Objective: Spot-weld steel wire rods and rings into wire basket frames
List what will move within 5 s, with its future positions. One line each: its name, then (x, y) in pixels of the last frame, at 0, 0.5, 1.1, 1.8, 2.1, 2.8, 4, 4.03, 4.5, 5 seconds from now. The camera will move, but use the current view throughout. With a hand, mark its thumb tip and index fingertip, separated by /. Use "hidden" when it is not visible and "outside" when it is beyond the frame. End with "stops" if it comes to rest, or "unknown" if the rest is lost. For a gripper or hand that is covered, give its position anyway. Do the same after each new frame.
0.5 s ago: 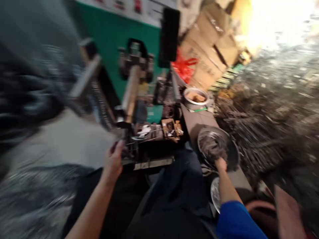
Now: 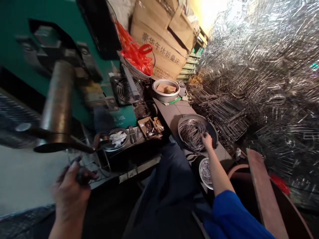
wire basket frame: (97, 159) (95, 172) (80, 177) (89, 168) (89, 168) (91, 167) (114, 209) (115, 209) (94, 184) (94, 169)
curved steel wire rod: (200, 135) (162, 125) (94, 157) (101, 158) (101, 160) (102, 158) (134, 189) (135, 189) (118, 169) (111, 159)
left hand: (84, 165)/(78, 165) (78, 182)/(81, 172) (66, 191)/(71, 179) (73, 184)/(76, 174) (71, 184)/(76, 173) (72, 180)/(76, 170) (79, 238)/(87, 212) (87, 236)/(94, 213) (52, 203)/(65, 188) (53, 180)/(66, 170)
right hand: (201, 134)/(201, 134) (167, 124)/(174, 127) (105, 150)/(126, 147) (109, 144)/(129, 143) (106, 145)/(127, 143) (106, 143)/(127, 141) (139, 172)/(141, 166) (140, 172)/(141, 167) (132, 156)/(140, 151) (126, 141)/(139, 141)

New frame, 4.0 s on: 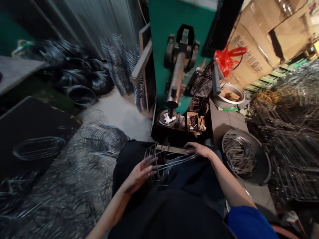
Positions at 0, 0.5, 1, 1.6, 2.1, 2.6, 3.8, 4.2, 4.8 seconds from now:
wire basket frame: (164, 163) (165, 139) (168, 129) (169, 126) (170, 126) (170, 127) (170, 122) (172, 141) (174, 169)
curved steel wire rod: (179, 160) (180, 139) (178, 130) (178, 126) (179, 125) (178, 127) (178, 121) (182, 132) (174, 142)
left hand: (153, 165)/(155, 155) (153, 134)/(152, 131) (156, 123)/(156, 121) (159, 119)/(159, 118) (160, 116)/(160, 116) (159, 125)/(159, 121) (160, 116)/(160, 115) (158, 144)/(162, 145) (165, 145)/(166, 141)
right hand: (186, 151)/(185, 148) (191, 136)/(196, 136) (191, 123)/(196, 128) (189, 118)/(196, 123) (190, 116)/(197, 121) (189, 123)/(192, 129) (186, 115)/(191, 121) (198, 132)/(196, 131) (183, 144)/(179, 140)

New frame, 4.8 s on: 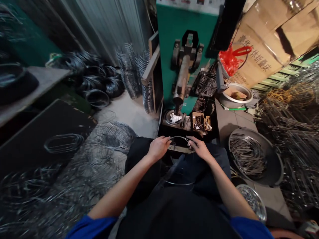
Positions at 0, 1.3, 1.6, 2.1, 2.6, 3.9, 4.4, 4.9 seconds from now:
wire basket frame: (179, 163) (178, 156) (179, 154) (181, 154) (181, 155) (182, 153) (168, 143) (162, 133)
curved steel wire rod: (180, 137) (175, 116) (175, 115) (176, 116) (176, 117) hidden hidden hidden
left hand: (171, 140)/(172, 136) (167, 119)/(166, 123) (167, 118)/(167, 122) (167, 118)/(167, 122) (167, 118)/(167, 121) (172, 156)/(171, 150) (172, 155)/(154, 133) (167, 144)/(148, 128)
right hand: (188, 139)/(185, 136) (185, 119)/(180, 116) (185, 118)/(180, 116) (185, 117)/(181, 118) (185, 117)/(182, 120) unknown

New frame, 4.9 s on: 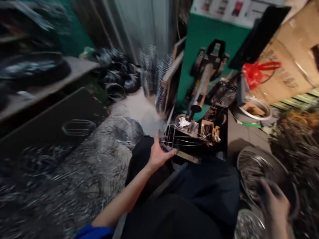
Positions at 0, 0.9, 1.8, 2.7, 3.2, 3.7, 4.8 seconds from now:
wire basket frame: (173, 138) (177, 132) (174, 126) (173, 125) (187, 176) (181, 165) (175, 140)
left hand: (176, 150)/(160, 130) (178, 144)/(164, 126) (175, 136)/(161, 119) (173, 137)/(164, 125) (174, 179)/(173, 175) (178, 180)/(174, 161) (172, 141)/(170, 137)
right hand: (262, 169)/(258, 168) (195, 133)/(191, 132) (193, 126)/(192, 127) (235, 151)/(234, 150) (248, 231)/(252, 237) (266, 202)/(267, 203) (223, 148)/(213, 148)

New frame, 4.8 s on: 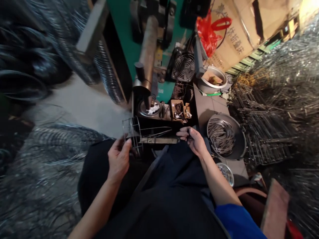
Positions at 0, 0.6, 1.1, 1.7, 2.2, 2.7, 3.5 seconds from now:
wire basket frame: (137, 136) (141, 138) (145, 139) (141, 134) (135, 125) (128, 120) (127, 120)
short steel wire piece: hidden hidden (230, 170) (165, 127) (157, 119) (150, 113) (154, 113)
right hand: (190, 129)/(181, 131) (219, 175)/(221, 175) (227, 166)/(228, 167) (165, 131)/(160, 130) (159, 124)/(154, 124) (153, 118)/(146, 117) (155, 114)/(155, 117)

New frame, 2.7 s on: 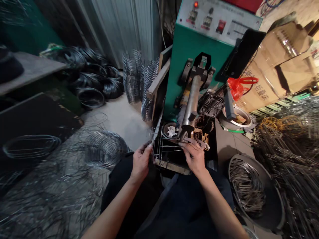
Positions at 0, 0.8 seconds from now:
right hand: (183, 147)/(178, 144) (186, 143)/(184, 146)

